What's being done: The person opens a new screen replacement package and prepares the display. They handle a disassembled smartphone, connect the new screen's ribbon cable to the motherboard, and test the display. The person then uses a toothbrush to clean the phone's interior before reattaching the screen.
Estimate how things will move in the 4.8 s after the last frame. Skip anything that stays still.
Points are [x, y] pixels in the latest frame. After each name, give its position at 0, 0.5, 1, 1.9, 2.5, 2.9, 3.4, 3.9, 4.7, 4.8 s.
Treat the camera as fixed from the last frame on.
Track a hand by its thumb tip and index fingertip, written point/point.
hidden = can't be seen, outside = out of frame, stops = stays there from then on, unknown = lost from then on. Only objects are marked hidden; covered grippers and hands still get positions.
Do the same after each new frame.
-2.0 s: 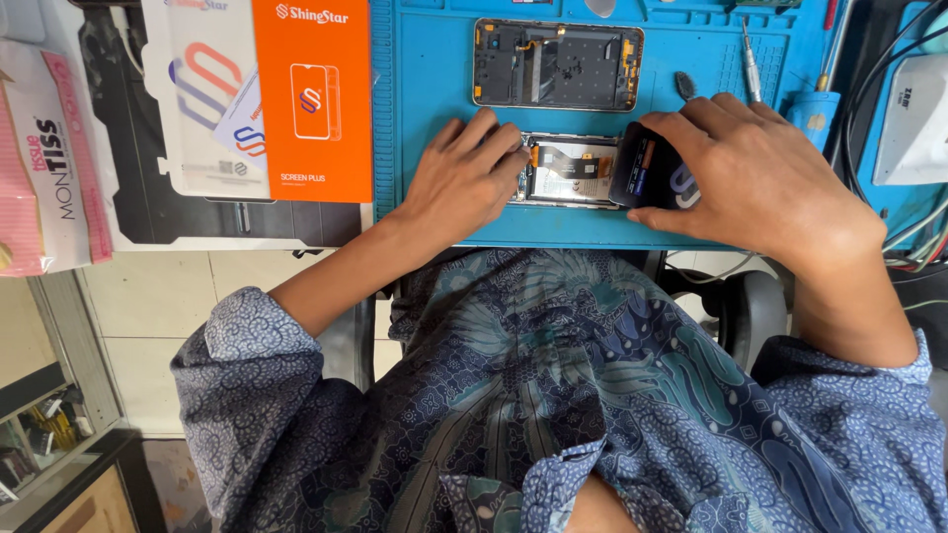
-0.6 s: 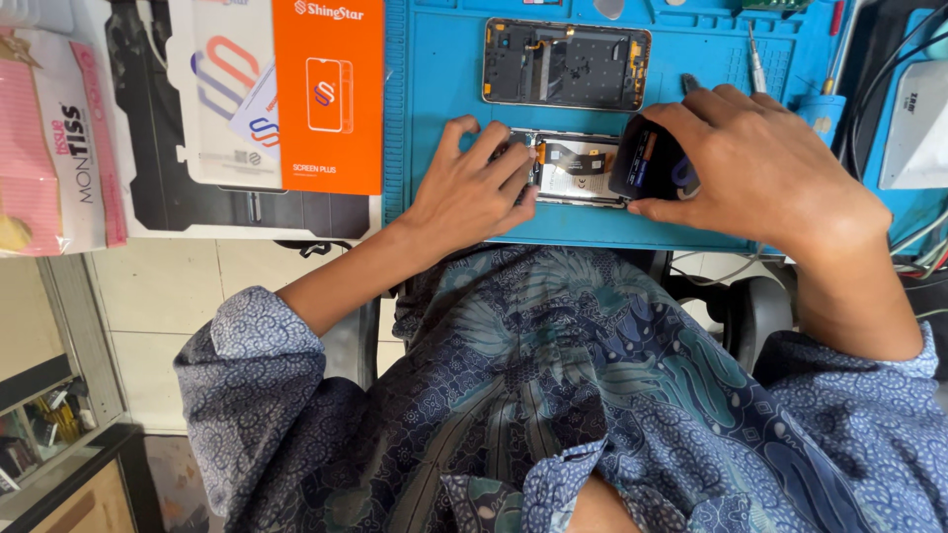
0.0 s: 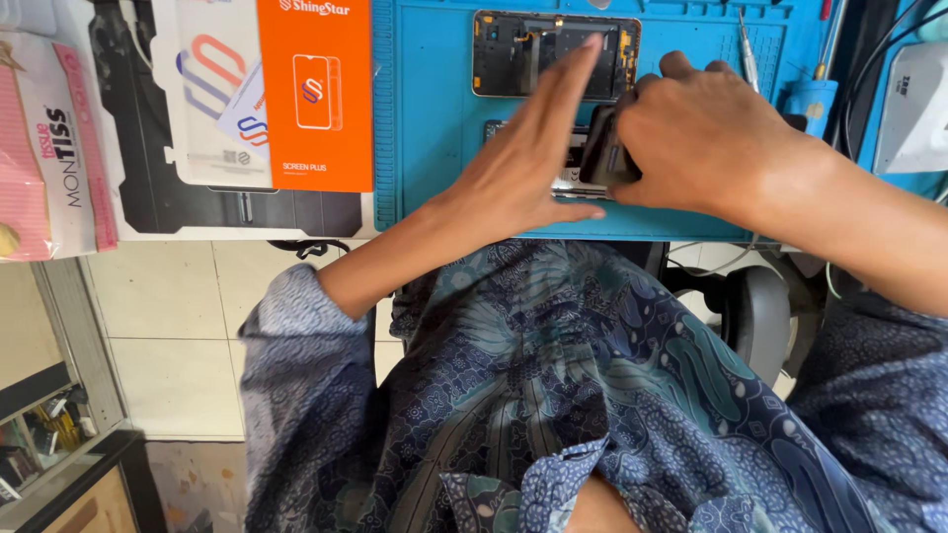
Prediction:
replacement phone screen with orange back: [607, 145] [626, 136] [618, 126] [603, 129] [590, 132] [596, 133] [594, 137] [603, 144] [609, 138] [608, 137]
left hand: [603, 216]/[587, 56] [639, 195]/[623, 13] [611, 194]/[643, 89] [614, 199]/[639, 92] [618, 197]/[631, 96] [618, 202]/[638, 101] stops
right hand: [633, 194]/[667, 141] [643, 191]/[683, 119] [712, 105]/[723, 84] [632, 177]/[630, 140] [647, 153]/[643, 128] [634, 148]/[636, 116] [628, 144]/[631, 114] [631, 145]/[639, 120] [639, 161]/[635, 136] [641, 166]/[640, 138]

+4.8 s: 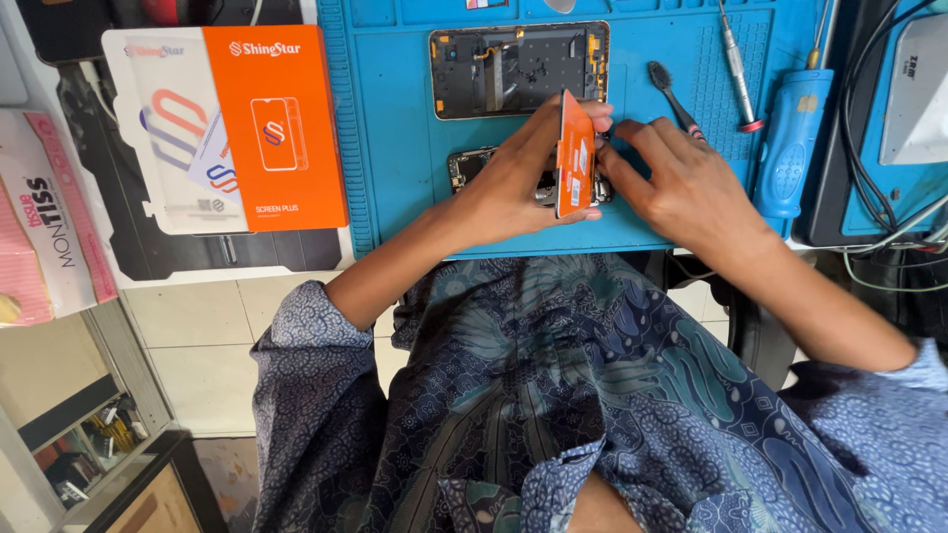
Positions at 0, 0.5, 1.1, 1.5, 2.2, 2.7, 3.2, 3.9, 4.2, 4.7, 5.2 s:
right hand: [616, 178]/[612, 150] [619, 173]/[631, 158] [611, 180]/[611, 151] [611, 174]/[625, 156] [612, 180]/[608, 144] [613, 180]/[623, 148] [613, 177]/[622, 155] [625, 181]/[613, 151] [604, 183]/[618, 161] [621, 171]/[608, 145] [603, 182]/[615, 159]

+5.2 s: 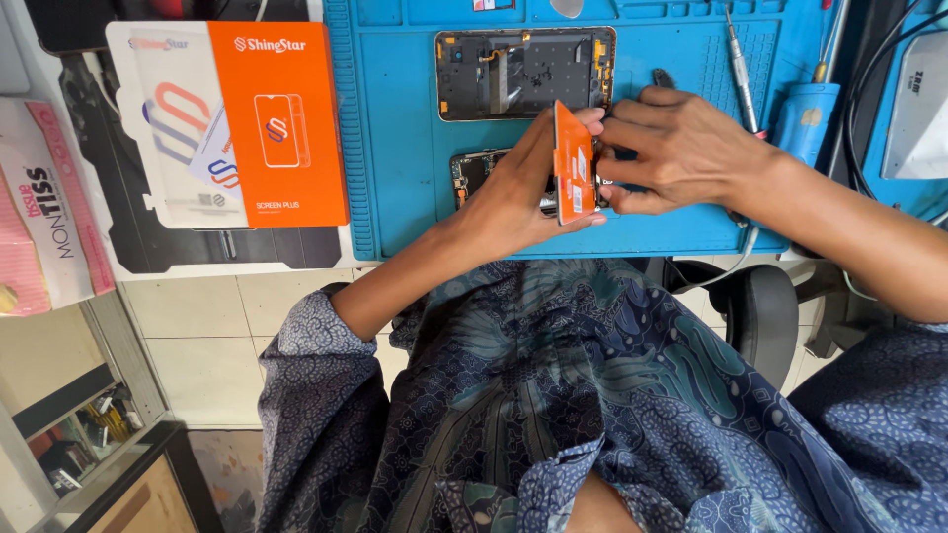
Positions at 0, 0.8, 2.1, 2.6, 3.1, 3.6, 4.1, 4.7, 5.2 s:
right hand: [610, 189]/[622, 166] [637, 158]/[618, 142] [633, 142]/[612, 138] [632, 151]/[618, 145] [627, 160]/[614, 143] [623, 156]/[614, 140] stops

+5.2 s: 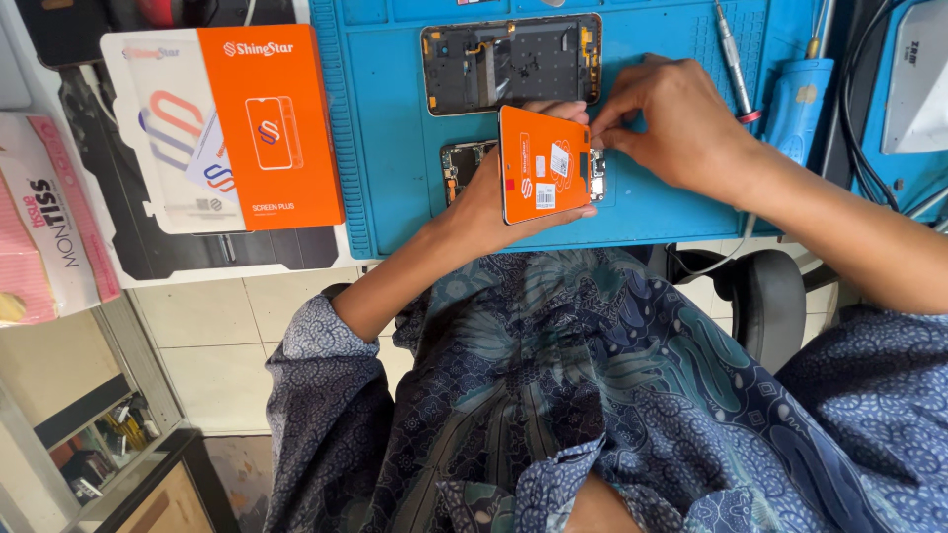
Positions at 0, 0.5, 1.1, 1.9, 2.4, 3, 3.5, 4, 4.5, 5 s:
right hand: [609, 141]/[599, 131] [611, 140]/[601, 129] [611, 134]/[606, 121] [637, 166]/[604, 140] [638, 165]/[606, 141] [628, 168]/[615, 154] [639, 140]/[605, 134] [622, 152]/[606, 143] [624, 158]/[610, 146] [630, 157]/[608, 146]

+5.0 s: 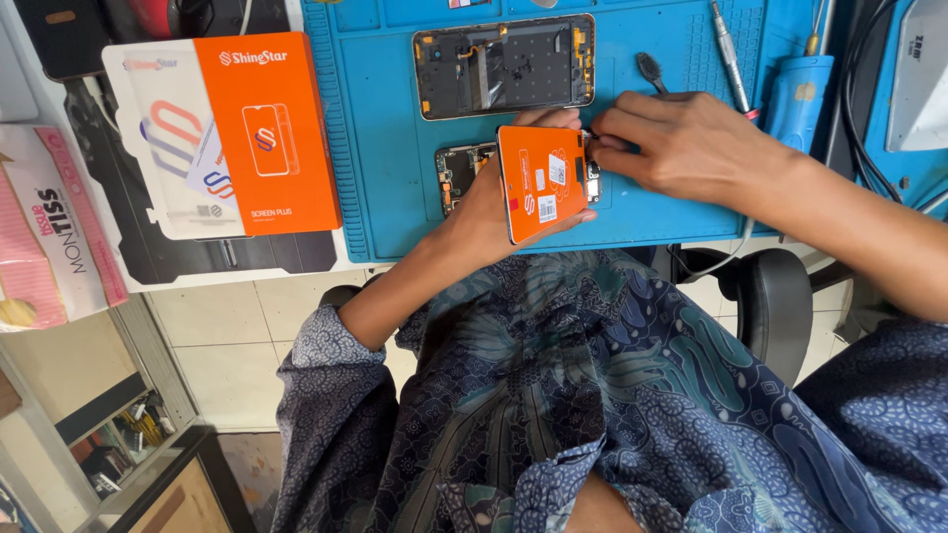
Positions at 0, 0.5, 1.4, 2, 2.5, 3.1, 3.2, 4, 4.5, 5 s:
right hand: [627, 159]/[605, 148] [605, 146]/[584, 147] [621, 149]/[593, 137] [617, 129]/[595, 140] [618, 137]/[591, 144] [639, 146]/[595, 146] [639, 146]/[597, 146] [628, 145]/[596, 145] [620, 137]/[589, 140] [613, 143]/[592, 147]

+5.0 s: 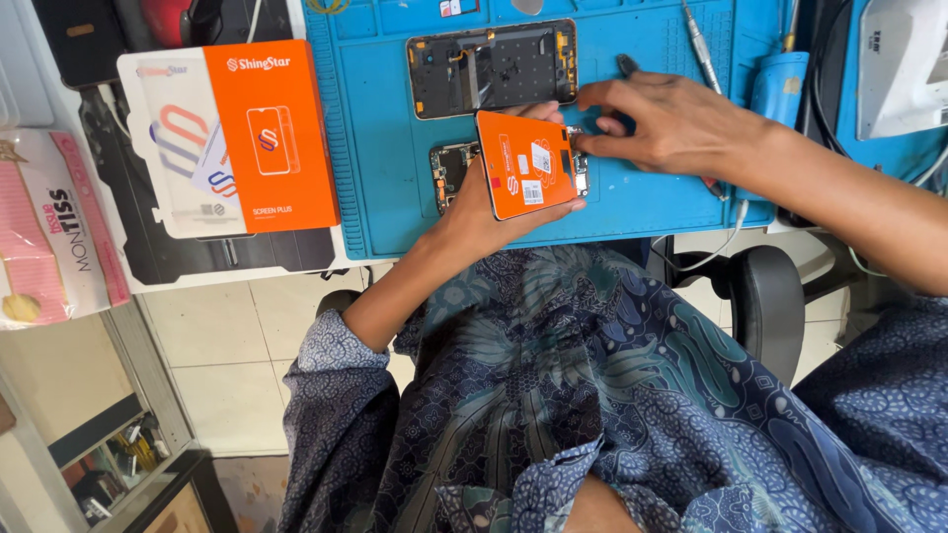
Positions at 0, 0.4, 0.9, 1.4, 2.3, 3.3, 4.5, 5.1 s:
replacement phone screen with orange back: [526, 163] [532, 166] [639, 133] [686, 123] [655, 143] [595, 153] [591, 148] [591, 145]
opened smartphone body with exposed battery: [510, 170] [510, 170] [510, 170] [513, 171] [490, 171] [430, 177] stops
left hand: [579, 208]/[550, 109] [582, 208]/[556, 110] [609, 202]/[607, 83] [616, 196]/[624, 77] [519, 212]/[522, 96] [456, 220]/[441, 103] [408, 221]/[382, 119] [419, 206]/[425, 111]
right hand: [601, 135]/[581, 140] [628, 125]/[587, 125] [650, 214]/[700, 33] [707, 179]/[777, 31] [702, 187]/[717, 60] [638, 196]/[633, 108] stops

